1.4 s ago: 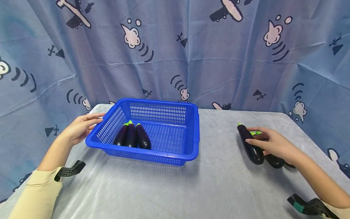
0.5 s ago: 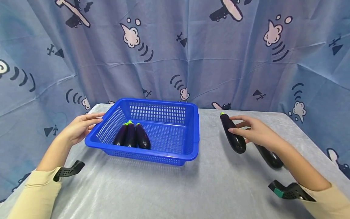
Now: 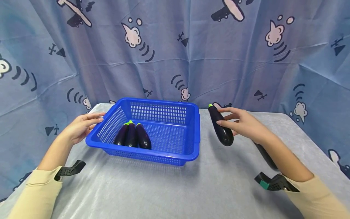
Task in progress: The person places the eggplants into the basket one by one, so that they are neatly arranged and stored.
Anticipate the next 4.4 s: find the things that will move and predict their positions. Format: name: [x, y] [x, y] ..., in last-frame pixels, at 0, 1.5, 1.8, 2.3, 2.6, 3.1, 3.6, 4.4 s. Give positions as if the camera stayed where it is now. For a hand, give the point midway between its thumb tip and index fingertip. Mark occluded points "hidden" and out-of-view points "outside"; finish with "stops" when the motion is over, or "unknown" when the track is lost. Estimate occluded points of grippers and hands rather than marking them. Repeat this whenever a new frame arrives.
dark purple eggplant: [220, 125] [189, 114] [183, 112] [176, 111] [170, 111] [161, 111] [154, 118] [151, 129]
right hand: [223, 116] [191, 105] [186, 103] [178, 103] [172, 102] [164, 103] [156, 110] [154, 123]

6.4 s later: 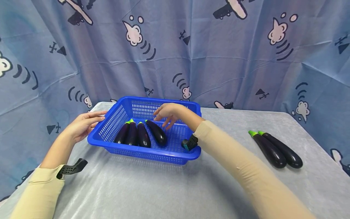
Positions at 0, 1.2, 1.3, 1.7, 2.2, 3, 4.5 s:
right hand: [160, 117] [165, 108] [166, 108] [171, 110] [183, 107] [210, 110] [265, 126]

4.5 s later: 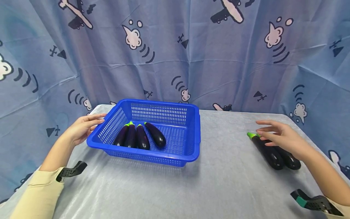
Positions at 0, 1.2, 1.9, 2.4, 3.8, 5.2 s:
dark purple eggplant: [267, 151] [258, 151] [252, 150] [250, 148] [238, 134] [201, 115]
right hand: [262, 127] [263, 143] [254, 143] [254, 140] [242, 127] [203, 108]

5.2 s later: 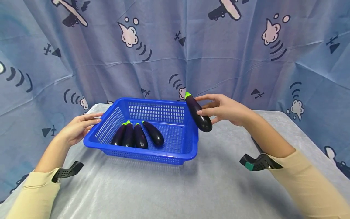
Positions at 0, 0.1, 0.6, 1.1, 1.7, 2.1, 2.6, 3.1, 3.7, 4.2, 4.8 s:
dark purple eggplant: [199, 113] [196, 112] [184, 109] [173, 107] [165, 110] [162, 118] [163, 125] [166, 133] [163, 136] stops
right hand: [201, 106] [199, 105] [187, 102] [177, 100] [168, 103] [165, 112] [165, 120] [168, 127] [167, 130] [167, 128] [169, 122]

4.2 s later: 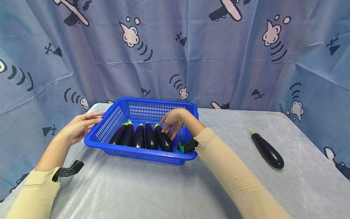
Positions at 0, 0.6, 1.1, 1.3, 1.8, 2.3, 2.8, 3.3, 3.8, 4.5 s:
right hand: [168, 128] [170, 122] [169, 118] [169, 117] [173, 113] [176, 112] [183, 115] [195, 119] [210, 122] [233, 121]

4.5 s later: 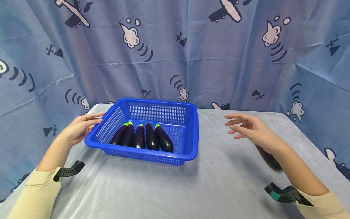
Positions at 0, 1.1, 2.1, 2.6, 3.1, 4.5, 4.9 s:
dark purple eggplant: [267, 155] [267, 155] [267, 155] [267, 151] [267, 151] [254, 145] [250, 142]
right hand: [232, 121] [259, 121] [269, 131] [268, 140] [268, 140] [256, 133] [251, 131]

